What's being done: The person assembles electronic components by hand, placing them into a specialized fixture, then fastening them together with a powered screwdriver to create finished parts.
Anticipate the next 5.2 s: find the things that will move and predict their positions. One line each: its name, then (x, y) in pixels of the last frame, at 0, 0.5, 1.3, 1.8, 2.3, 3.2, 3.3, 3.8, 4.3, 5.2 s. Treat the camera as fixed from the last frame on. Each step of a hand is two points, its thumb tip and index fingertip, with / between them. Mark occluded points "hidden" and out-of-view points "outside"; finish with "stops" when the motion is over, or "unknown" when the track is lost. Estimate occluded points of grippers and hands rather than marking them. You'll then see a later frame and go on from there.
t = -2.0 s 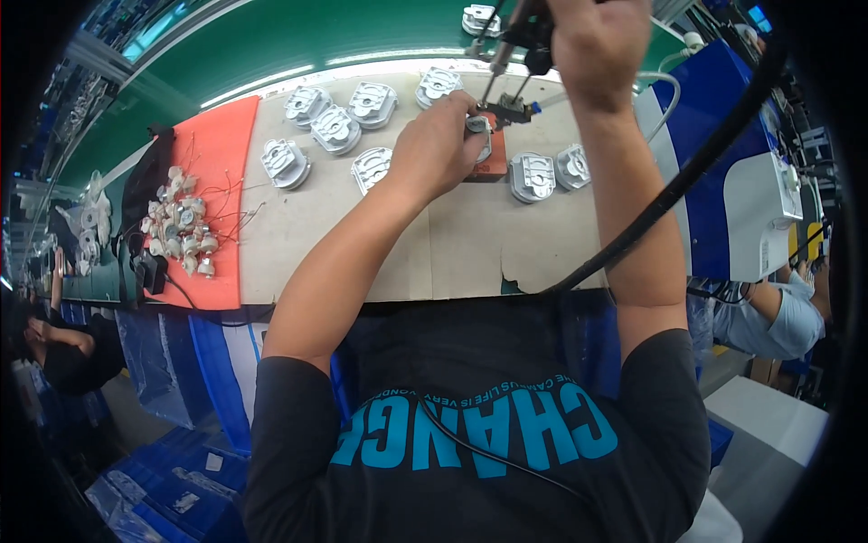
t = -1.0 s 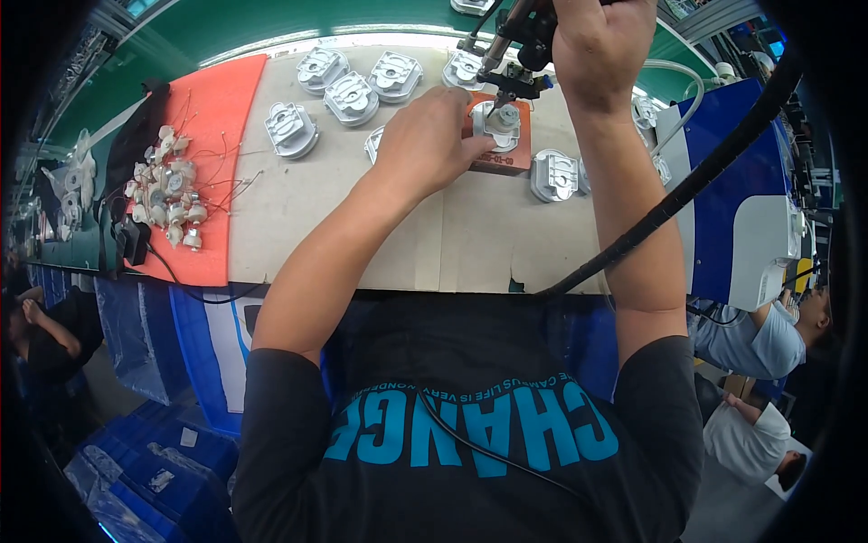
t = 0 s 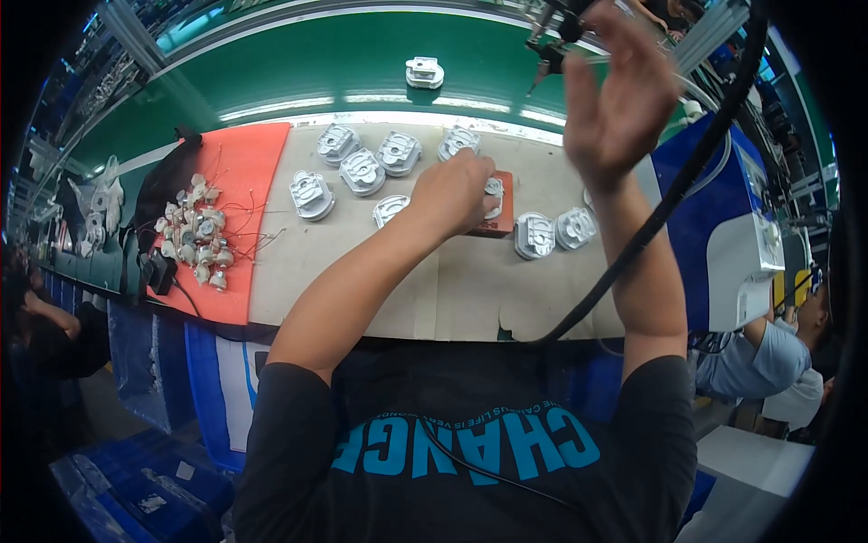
white housing with motor: (491, 198) (481, 197) (229, 380) hidden hidden hidden hidden hidden hidden hidden
white plastic housing: (423, 72) (423, 72) (443, 50) (545, 76) (567, 123) (487, 192) stops
left hand: (490, 202)/(484, 176) (479, 204)/(466, 182) (219, 380)/(221, 388) (227, 325)/(231, 337) (206, 331)/(219, 347) (173, 326)/(174, 327) (167, 323)/(167, 323) (211, 213)/(200, 213) (220, 188)/(207, 181) (247, 170)/(233, 156)
right hand: (568, 44)/(596, 21) (428, 102)/(448, 72) (443, 61)/(449, 43) (549, 86)/(555, 68) (556, 141)/(566, 111) (512, 182)/(478, 158) (512, 182)/(477, 161) (546, 207)/(522, 172) (551, 228)/(533, 197) (547, 233)/(532, 200)

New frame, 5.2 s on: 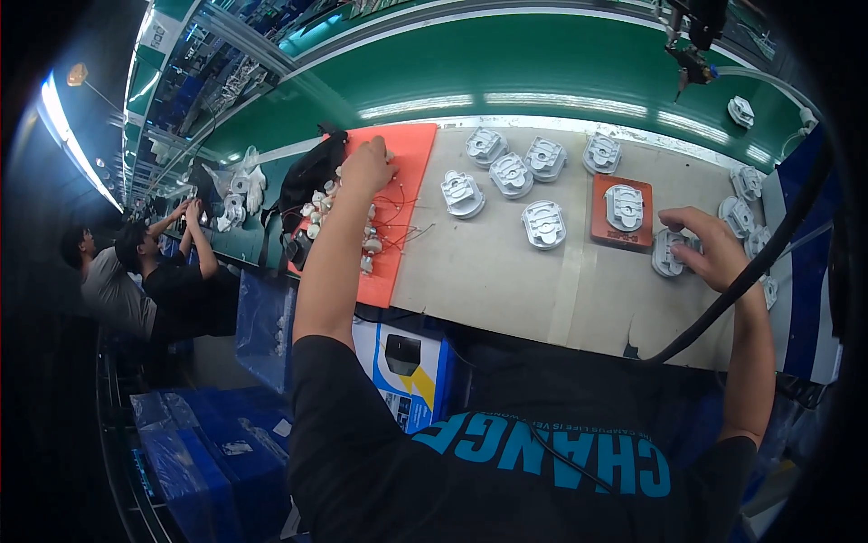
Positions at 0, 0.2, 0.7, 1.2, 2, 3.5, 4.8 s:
powered screwdriver: (696, 33) (696, 33) (696, 33) (696, 33) (696, 33) (671, 131) (650, 122)
small wired motor: hidden (388, 149) (425, 106) (602, 186) (605, 186) (625, 195) (627, 197)
left hand: (393, 167)/(379, 154) (392, 153)/(380, 139) (411, 96)/(418, 105) (610, 190)/(590, 180) (618, 201)/(597, 177) (624, 206)/(628, 183) (593, 179)/(601, 167)
right hand: (678, 251)/(666, 215) (675, 251)/(663, 216) (668, 244)/(658, 206) (675, 246)/(666, 210) (718, 176)/(722, 133) (684, 48)/(703, 36) (702, 14)/outside

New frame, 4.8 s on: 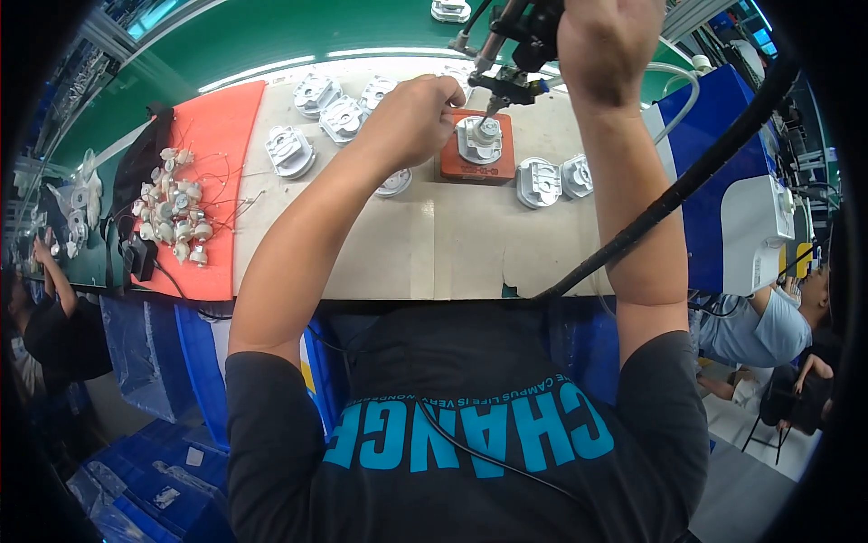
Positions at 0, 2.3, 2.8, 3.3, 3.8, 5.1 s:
powered screwdriver: (518, 41) hidden hidden hidden outside outside
white plastic housing: (479, 140) (562, 174) (240, 311) (232, 305) hidden hidden
white plastic housing: (450, 8) (450, 8) (450, 8) (450, 8) (450, 8) (476, 116)
small wired motor: (484, 130) (547, 131) (233, 315) hidden hidden hidden
left hand: (444, 114)/(452, 101) (472, 152)/(455, 112) (236, 310)/(233, 323) (242, 300)/(236, 307) (122, 267)/(111, 274) (456, 136)/(435, 87)

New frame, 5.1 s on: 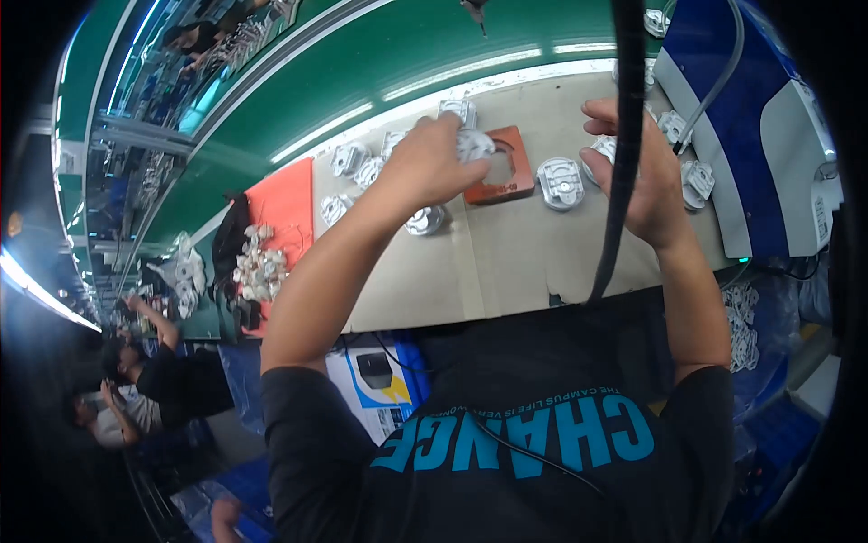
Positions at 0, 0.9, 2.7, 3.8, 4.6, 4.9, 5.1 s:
powered screwdriver: (475, 10) (475, 10) (475, 10) (475, 10) (479, 14) (510, 19) (496, 54)
white plastic housing: (472, 147) hidden (519, 157) (488, 163) (507, 158) stops
small wired motor: hidden hidden (205, 204) (480, 150) (503, 147) stops
left hand: (480, 163)/(452, 121) (531, 157)/(480, 127) (191, 208)/(206, 200) (488, 159)/(482, 139) (502, 157)/(505, 134) stops
right hand: (591, 150)/(594, 107) (622, 175)/(623, 145) (628, 174)/(622, 154) (591, 181)/(589, 160) unknown

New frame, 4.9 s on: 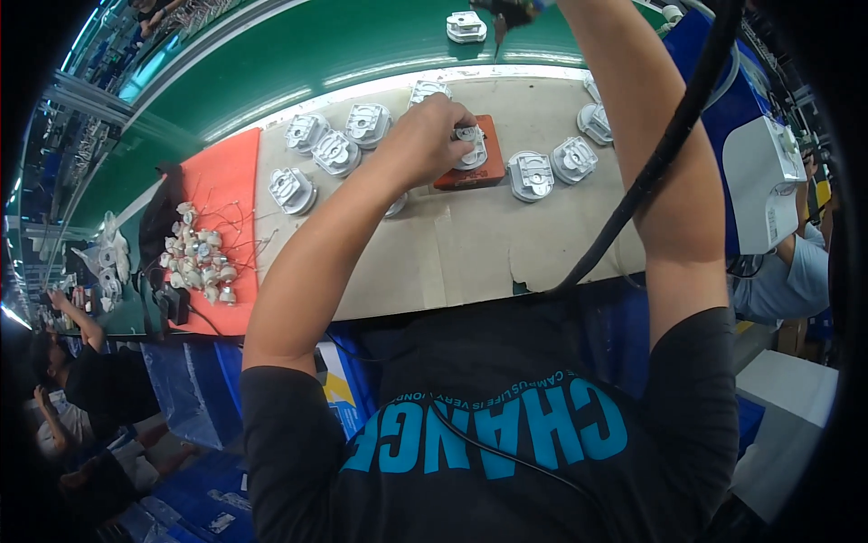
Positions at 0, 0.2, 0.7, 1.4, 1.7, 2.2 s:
powered screwdriver: (513, 11) (497, 39) (496, 52) (522, 43) (474, 44) (468, 53)
left hand: (467, 145)/(468, 123) (463, 147)/(464, 125) (465, 147)/(468, 123) (459, 151)/(457, 117) (454, 161)/(451, 124) (460, 160)/(450, 128)

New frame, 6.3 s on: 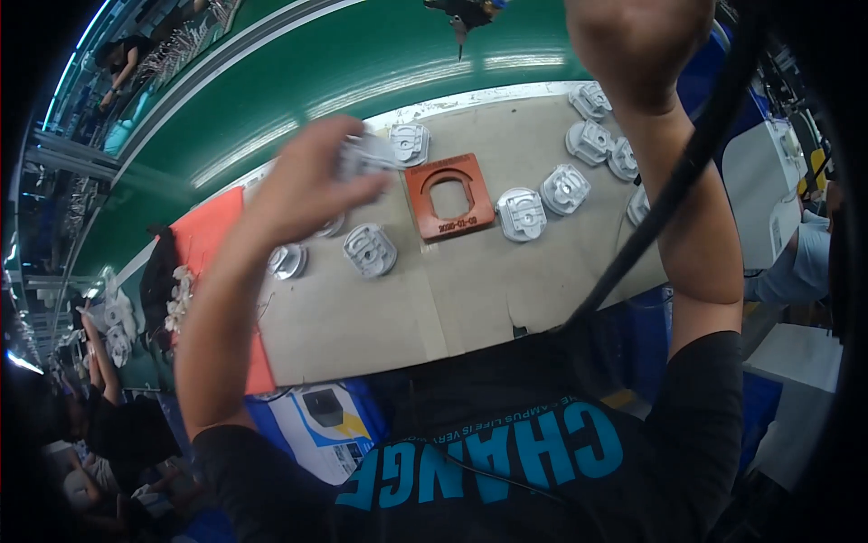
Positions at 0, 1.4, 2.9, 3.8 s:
white plastic housing: (366, 156) (439, 205) (439, 205) (449, 196)
small wired motor: hidden hidden (163, 221) (430, 180)
left hand: (373, 176)/(354, 134) (184, 258)/(173, 263) (158, 228)/(161, 206) (432, 190)/(432, 166)

